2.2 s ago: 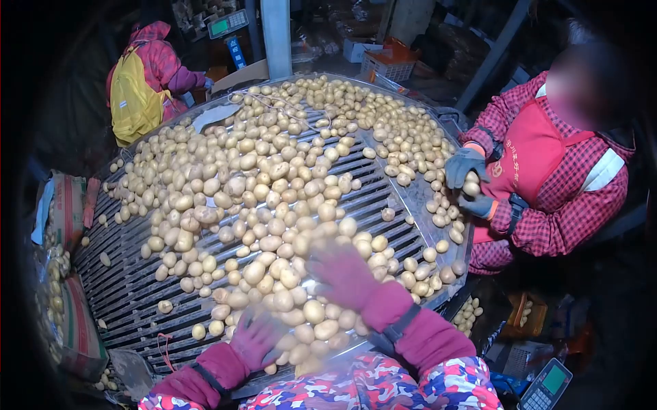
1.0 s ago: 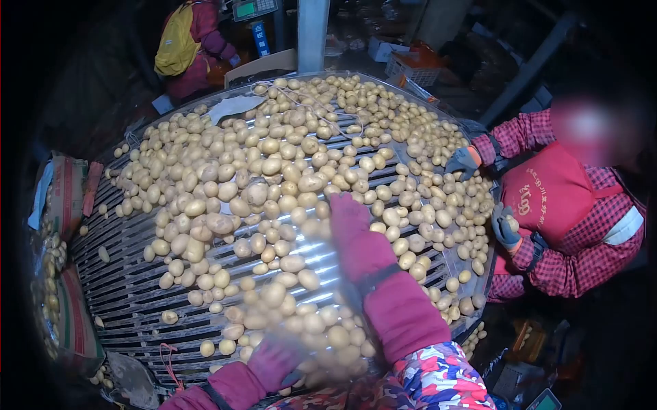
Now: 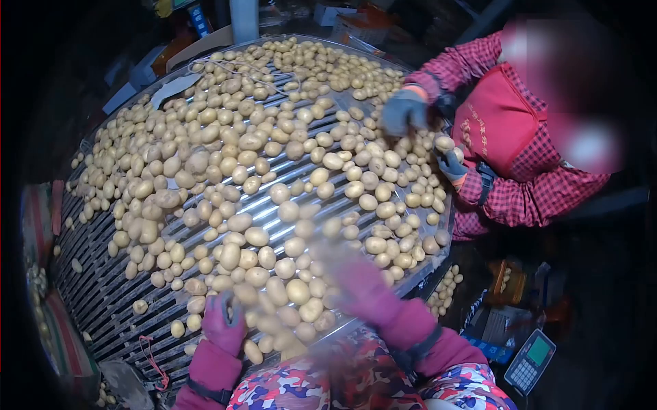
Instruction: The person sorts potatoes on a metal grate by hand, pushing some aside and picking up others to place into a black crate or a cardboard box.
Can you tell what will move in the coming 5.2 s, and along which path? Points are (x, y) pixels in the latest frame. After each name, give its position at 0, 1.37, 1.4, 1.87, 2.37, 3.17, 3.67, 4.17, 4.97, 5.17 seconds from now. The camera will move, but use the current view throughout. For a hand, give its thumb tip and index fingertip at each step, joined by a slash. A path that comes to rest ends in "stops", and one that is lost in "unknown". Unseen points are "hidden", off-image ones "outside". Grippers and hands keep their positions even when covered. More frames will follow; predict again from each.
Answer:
handful of blemished potatoes: hidden hidden hidden (257, 333) (253, 318) (244, 310) (250, 312) (249, 313) (229, 325) (167, 330)
brownish potato: hidden hidden hidden hidden (340, 246) (324, 230) (359, 240) (264, 302) hidden hidden
large blemished potato: hidden hidden hidden hidden hidden hidden hidden hidden (270, 231) (273, 252)
left hand: (237, 307)/(230, 294) (260, 323)/(270, 319) (259, 323)/(270, 319) (254, 329)/(267, 314) (241, 324)/(260, 300) (234, 306)/(258, 300) (238, 314)/(260, 292) (231, 311)/(263, 288) (219, 322)/(231, 305) (167, 328)/(166, 309)
right hand: (331, 298)/(330, 266) (372, 237)/(382, 219) (371, 235)/(382, 216) (350, 215)/(357, 195) (274, 321)/(264, 286) (329, 236)/(329, 207) (366, 246)/(363, 219) (289, 303)/(280, 274) (275, 274)/(266, 251) (279, 269)/(274, 240)

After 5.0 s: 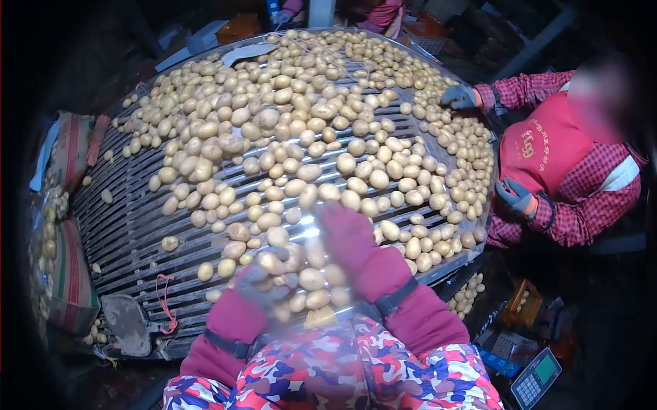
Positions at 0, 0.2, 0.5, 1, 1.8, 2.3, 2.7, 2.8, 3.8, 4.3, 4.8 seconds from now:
handful of blemished potatoes: (270, 271) (197, 265) (196, 273) (252, 249) (253, 251) (253, 250) (253, 248) (252, 249) (258, 247) (254, 243) (256, 248)
large blemished potato: (328, 193) (327, 213) (372, 209) (356, 230) (350, 224) (381, 220) (394, 238) (391, 247) (389, 250) (384, 280) (380, 306)
left hand: (261, 265)/(277, 251) (198, 262)/(202, 245) (186, 265)/(197, 256) (249, 241)/(256, 230) (251, 245)/(256, 231) (251, 242)/(257, 231) (251, 242)/(257, 230) (251, 242)/(257, 230) (255, 242)/(262, 230) (251, 238)/(264, 226) (253, 243)/(262, 230)
right hand: (324, 235)/(321, 210) (330, 231)/(330, 203) (366, 223)/(363, 195) (347, 247)/(350, 217) (342, 233)/(336, 219) (383, 222)/(368, 214) (391, 251)/(396, 220) (392, 258)/(388, 229) (389, 266)/(396, 242) (376, 279)/(387, 257) (352, 263)/(358, 247)

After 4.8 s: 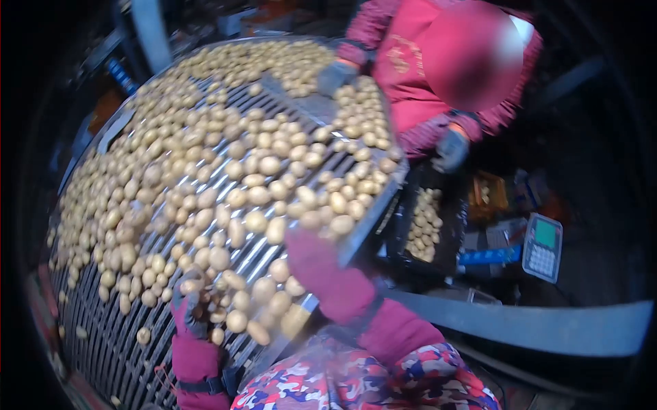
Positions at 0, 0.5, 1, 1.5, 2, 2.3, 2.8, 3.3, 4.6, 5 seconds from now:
handful of blemished potatoes: (198, 292) (307, 329) (406, 356) (503, 329) hidden hidden hidden hidden hidden hidden
large blemished potato: (336, 273) (348, 296) (415, 365) hidden hidden hidden hidden hidden hidden hidden
pile of yellow potatoes: (169, 195) (169, 195) (169, 195) (169, 195) (169, 195) (169, 195) (144, 216) (130, 200) (150, 205) (162, 204)
left hand: (191, 289)/(196, 273) (314, 342)/(310, 314) (414, 353)/(411, 358) (471, 351)/(466, 350) (340, 321)/(342, 307) (201, 324)/(164, 298) (232, 248)/(214, 226) (118, 224)/(94, 215) (136, 236)/(116, 226) (221, 231)/(202, 198)
right hand: (292, 253)/(288, 234) (345, 299)/(350, 273) (423, 354)/(415, 353) (456, 347)/(451, 342) (412, 304)/(419, 289) (350, 215)/(346, 195) (347, 200)/(348, 175) stops

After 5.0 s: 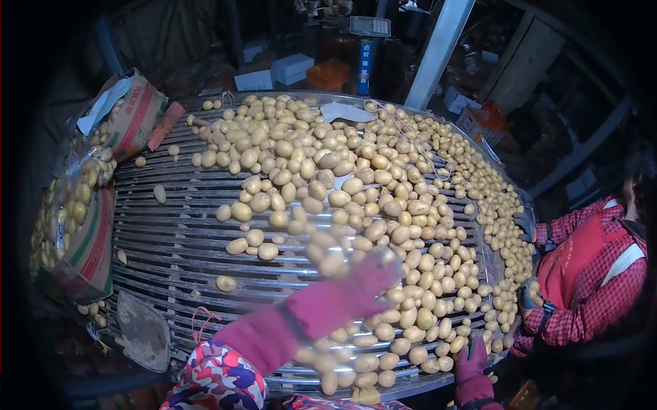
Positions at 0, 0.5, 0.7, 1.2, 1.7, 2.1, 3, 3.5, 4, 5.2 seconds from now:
pile of yellow potatoes: (339, 215) (335, 204) (338, 202) (358, 209) (359, 210) (359, 210) (359, 210) (359, 210) (359, 210) (385, 229)
left hand: (387, 303)/(398, 270) (213, 223)/(199, 204) (234, 223)/(223, 204) (348, 275)/(350, 243) (346, 275)/(349, 245) (348, 276)/(349, 245) (344, 276)/(346, 245) (346, 278)/(346, 247) (345, 276)/(346, 245) (439, 331)/(446, 296)
right hand: (461, 348)/(473, 335) (460, 349)/(475, 334) (458, 349)/(471, 334) (456, 350)/(473, 335) (455, 351)/(472, 336) (456, 351)/(472, 336) (457, 350)/(473, 335) (457, 351)/(472, 335) (458, 350)/(472, 333) (451, 357)/(463, 337)

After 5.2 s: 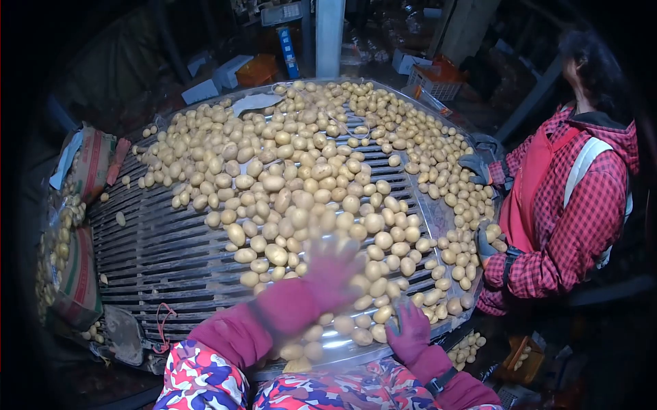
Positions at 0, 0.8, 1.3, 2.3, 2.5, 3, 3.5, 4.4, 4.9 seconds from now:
pair of yellow potatoes: hidden hidden hidden hidden hidden hidden (400, 320) (479, 375) (437, 379)
left hand: (358, 296)/(360, 257) (292, 303)/(282, 278) (304, 312)/(297, 282) (301, 312)/(294, 283) (300, 312)/(293, 284) (298, 309)/(294, 283) (297, 306)/(298, 281) unknown
right hand: (387, 325)/(397, 302) (389, 323)/(397, 300) (357, 275)/(356, 254) (351, 297)/(349, 282) (353, 302)/(350, 286) (356, 301)/(355, 284) (415, 304)/(387, 291) (494, 371)/(492, 358) (441, 375)/(444, 369)

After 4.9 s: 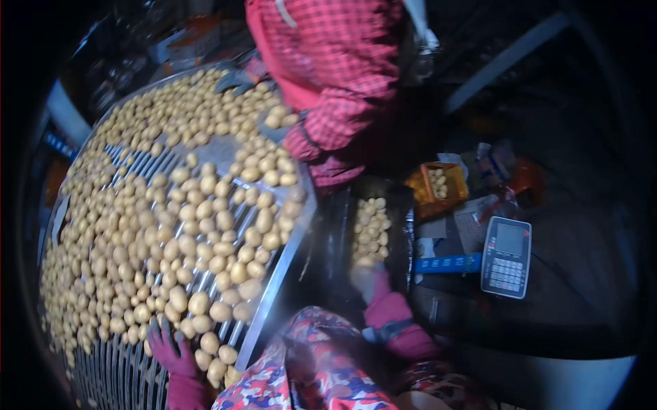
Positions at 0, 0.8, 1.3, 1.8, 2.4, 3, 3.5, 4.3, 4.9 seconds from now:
left hand: (178, 335)/(162, 319) (182, 338)/(163, 322) (203, 333)/(185, 309) (195, 337)/(179, 311) (193, 331)/(179, 307) (195, 327)/(178, 302) stops
right hand: (363, 267)/(360, 260) (313, 234)/(318, 211) (234, 325)/(212, 304) (251, 251)/(241, 231) (195, 242)/(184, 229) (178, 177)/(172, 155) (175, 182)/(169, 160) (196, 220)/(183, 198) (190, 231)/(191, 210)

